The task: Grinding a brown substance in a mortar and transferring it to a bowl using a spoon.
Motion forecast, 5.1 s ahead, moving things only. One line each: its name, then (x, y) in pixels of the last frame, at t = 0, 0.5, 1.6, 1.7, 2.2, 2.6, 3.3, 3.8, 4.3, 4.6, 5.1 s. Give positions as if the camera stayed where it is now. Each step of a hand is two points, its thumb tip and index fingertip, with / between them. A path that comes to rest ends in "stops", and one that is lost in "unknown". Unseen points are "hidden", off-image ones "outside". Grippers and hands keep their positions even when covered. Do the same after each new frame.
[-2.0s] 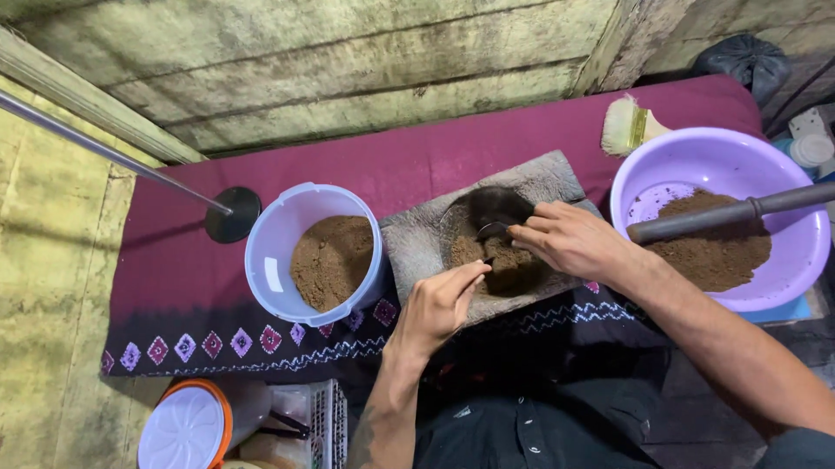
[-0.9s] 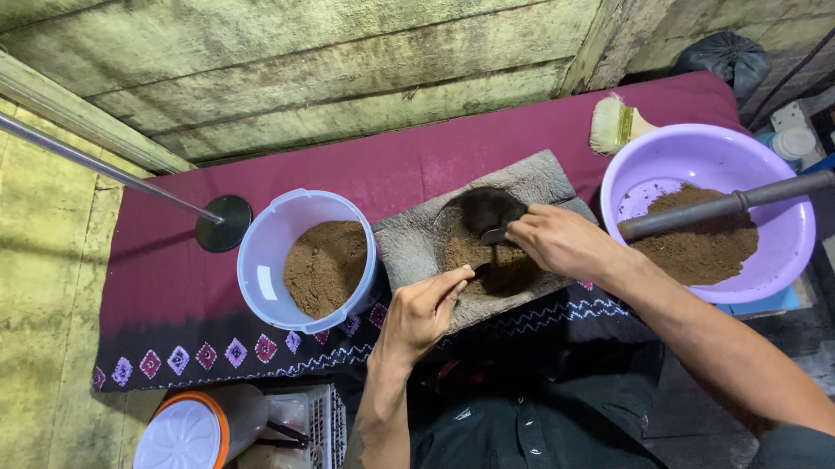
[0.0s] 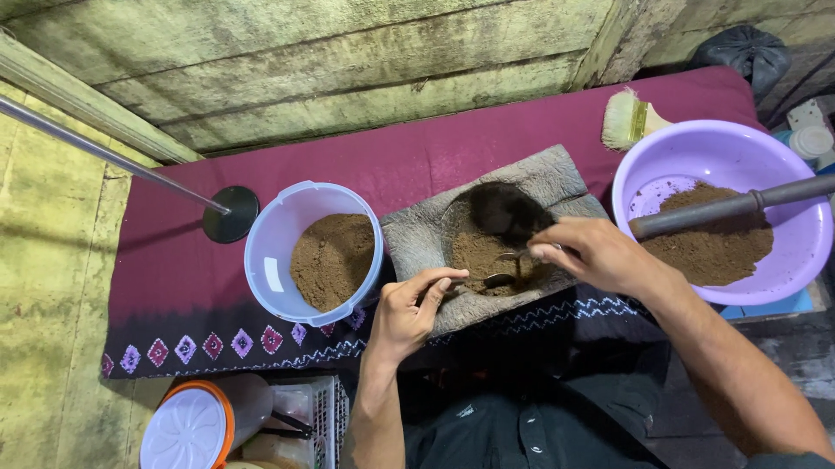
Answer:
small metal spoon: (475, 280) (474, 279) (451, 253) (454, 244) (472, 253) (477, 254) (685, 220) (745, 248) (730, 255) (697, 255) (478, 239)
large metal spoon: (527, 253) (525, 263) (547, 248) (551, 248) (561, 250) (563, 251) (746, 239) (790, 244) (783, 250) (774, 228) (516, 224)
left hand: (446, 279)/(465, 275) (447, 279)/(464, 275) (411, 258)/(429, 253) (403, 258)/(424, 248) (436, 275)/(453, 266) (438, 276)/(455, 266) (663, 235)/(679, 216) (709, 267)/(725, 252) (701, 275)/(718, 260) (644, 297)/(670, 279) (477, 262)/(486, 247)
right hand: (537, 248)/(536, 251) (538, 265)/(538, 271) (558, 248)/(553, 255) (567, 240)/(562, 247) (578, 240)/(572, 255) (583, 239)/(576, 255) (802, 249)/(782, 261) (784, 295)/(791, 275) (788, 292)/(785, 275) outside/(810, 255) (539, 247)/(518, 235)

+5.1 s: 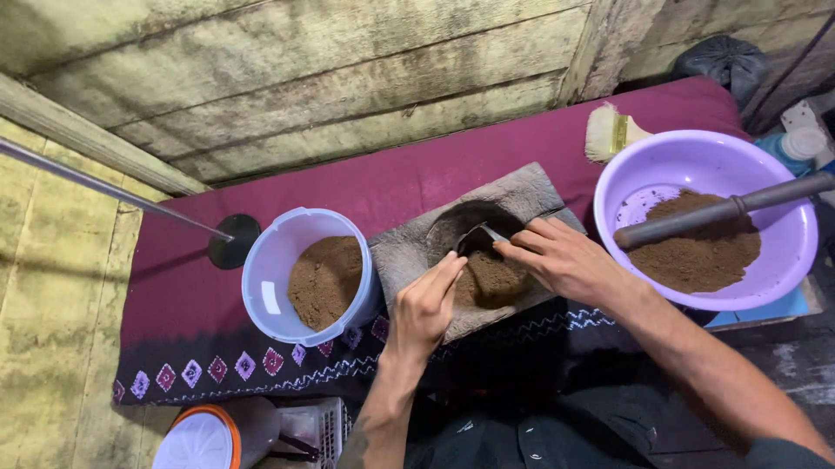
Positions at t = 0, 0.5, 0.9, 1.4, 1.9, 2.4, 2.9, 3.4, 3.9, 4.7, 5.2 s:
small metal spoon: (459, 251) (458, 252) (457, 252) (456, 263) (450, 266) (456, 265) (452, 265) (444, 271) (428, 264) (431, 249) (465, 256)
large metal spoon: (497, 236) (506, 256) (484, 261) (502, 280) (498, 256) (506, 242) (503, 239) (507, 252) (510, 250) (542, 240) (557, 241)
left hand: (459, 273)/(467, 259) (449, 285)/(458, 266) (451, 261)/(458, 250) (451, 272)/(461, 261) (439, 280)/(453, 264) (446, 280)/(456, 266) (437, 282)/(450, 266) (429, 273)/(442, 269) (401, 258)/(417, 257) (393, 275)/(406, 257) (441, 291)/(446, 270)
right hand: (520, 256)/(499, 246) (526, 279)/(505, 259) (498, 281)/(488, 267) (524, 296)/(513, 288) (515, 270)/(504, 264) (518, 252)/(514, 246) (516, 251)/(520, 250) (514, 251)/(526, 255) (508, 233)/(512, 254) (564, 197)/(557, 228) (594, 196)/(580, 225)

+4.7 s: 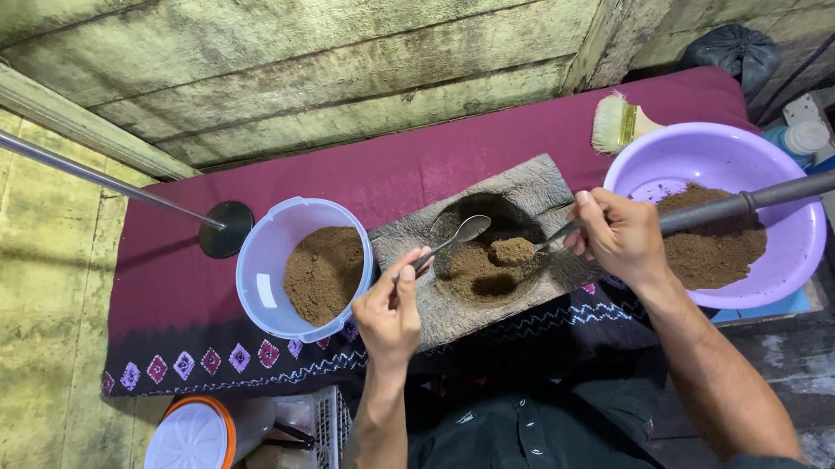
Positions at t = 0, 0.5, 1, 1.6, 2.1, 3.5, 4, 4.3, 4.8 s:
small metal spoon: (441, 246) (479, 255) (643, 222) (722, 242) (708, 256) (672, 271) (704, 270) (611, 246) (450, 281)
large metal spoon: (555, 237) (570, 238) (720, 226) (776, 235) (795, 242) (745, 264) (779, 247) (715, 205) (481, 256)
left hand: (402, 273)/(414, 253) (454, 292)/(459, 269) (615, 254)/(630, 231) (697, 276)/(712, 254) (690, 289)/(706, 268) (670, 301)/(683, 283) (684, 306)/(710, 286) (557, 319)/(585, 293) (448, 307)/(455, 292)
right hand: (580, 193)/(570, 225) (611, 193)/(594, 222) (811, 188)/(765, 215) (771, 272)/(777, 251) (792, 296)/(791, 272) (750, 297)/(749, 281) (811, 283)/(787, 272) (788, 240)/(759, 216) (496, 268)/(488, 259)

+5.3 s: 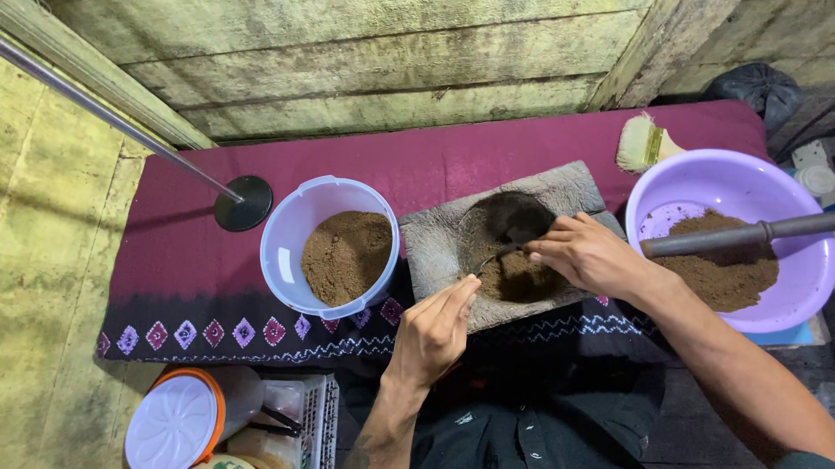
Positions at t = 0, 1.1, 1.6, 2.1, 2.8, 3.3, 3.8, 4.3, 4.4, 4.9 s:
small metal spoon: (480, 268) (479, 277) (473, 256) (490, 245) (706, 248) (727, 275) (718, 269) (704, 276) (669, 272) (470, 275)
large metal spoon: (522, 246) (544, 255) (557, 248) (572, 240) (752, 245) (776, 264) (786, 264) (781, 243) (744, 236) (506, 251)
left hand: (472, 299)/(482, 284) (451, 276)/(470, 275) (431, 262)/(450, 259) (462, 265)/(478, 256) (676, 281)/(694, 262) (700, 296)/(716, 283) (695, 297)/(719, 280) (669, 317)/(701, 299) (633, 324)/(657, 304) (458, 306)/(481, 288)
right hand: (533, 258)/(529, 253) (548, 237)/(548, 261) (572, 216)/(575, 248) (595, 208)/(586, 233) outside/(788, 236) (774, 294)/(780, 276) (787, 304)/(788, 284) outside/(820, 266) (813, 268)/(782, 255) (520, 276)/(498, 253)

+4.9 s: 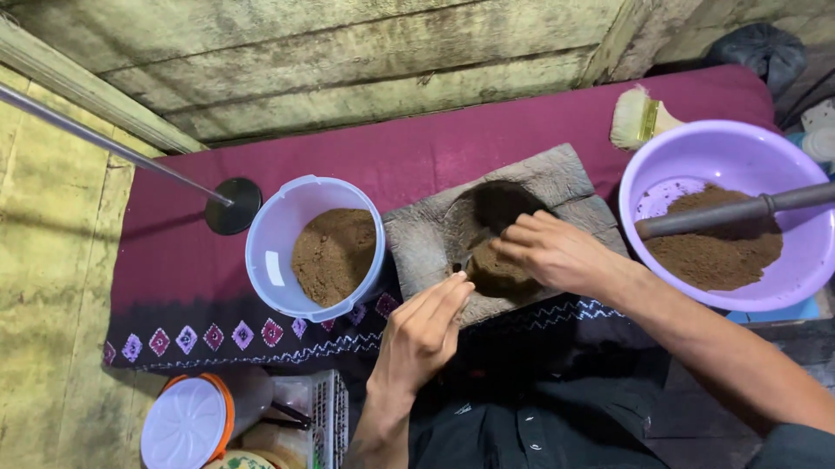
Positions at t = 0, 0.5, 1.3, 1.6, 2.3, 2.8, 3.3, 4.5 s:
small metal spoon: (459, 270) (474, 278) (461, 261) (470, 245) (689, 223) (745, 256) (692, 255) (424, 264)
large metal spoon: (500, 240) (520, 243) (535, 232) (546, 227) (755, 212) (788, 255) (751, 260) (479, 266)
left hand: (449, 301)/(470, 282) (462, 288)/(473, 281) (427, 274)/(443, 274) (430, 259)/(448, 255) (668, 245)/(685, 223) (706, 281)/(729, 264) (673, 283)/(700, 268) (407, 308)/(415, 285)
right hand: (515, 265)/(492, 242) (531, 243)/(546, 249) (545, 206)/(540, 231) (559, 201)/(553, 215) (821, 194)/(784, 208) (798, 305)/(787, 285) (767, 297)/(753, 276) (509, 297)/(475, 283)

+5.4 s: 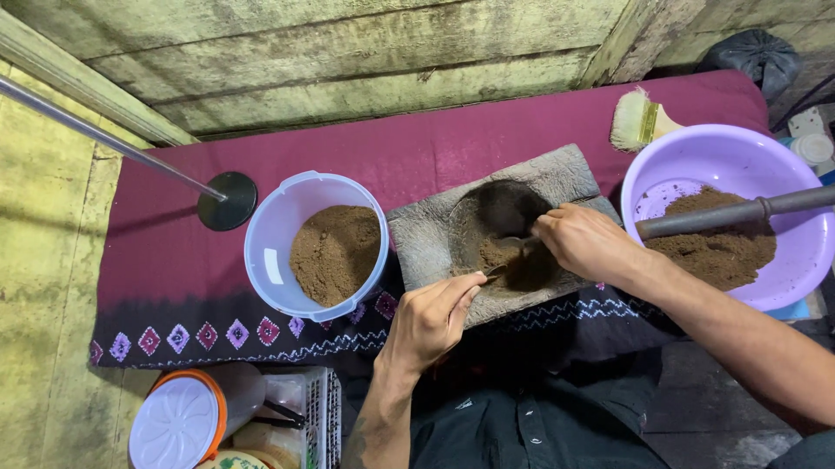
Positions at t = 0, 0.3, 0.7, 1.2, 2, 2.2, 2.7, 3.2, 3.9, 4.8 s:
small metal spoon: (488, 276) (480, 278) (470, 265) (488, 248) (604, 237) (726, 246) (745, 268) (728, 268) (518, 261) (453, 257)
large metal spoon: (531, 241) (548, 249) (552, 246) (563, 232) (657, 223) (742, 234) (784, 267) (779, 264) (593, 213) (498, 270)
left hand: (475, 291)/(488, 281) (467, 283)/(480, 275) (445, 278)/(461, 270) (455, 273)/(472, 262) (557, 273)/(570, 254) (680, 289)/(702, 269) (714, 295)/(739, 282) (700, 302)/(723, 285) (491, 319)/(501, 293) (445, 296)/(453, 279)
right hand: (538, 234)/(551, 240) (544, 236)/(552, 255) (551, 228)/(548, 246) (584, 209)/(574, 225) (692, 203)/(666, 217) (799, 219)/(760, 229) (784, 308)/(792, 288) (784, 307)/(786, 291) (631, 239)/(614, 221) (503, 288)/(501, 284)

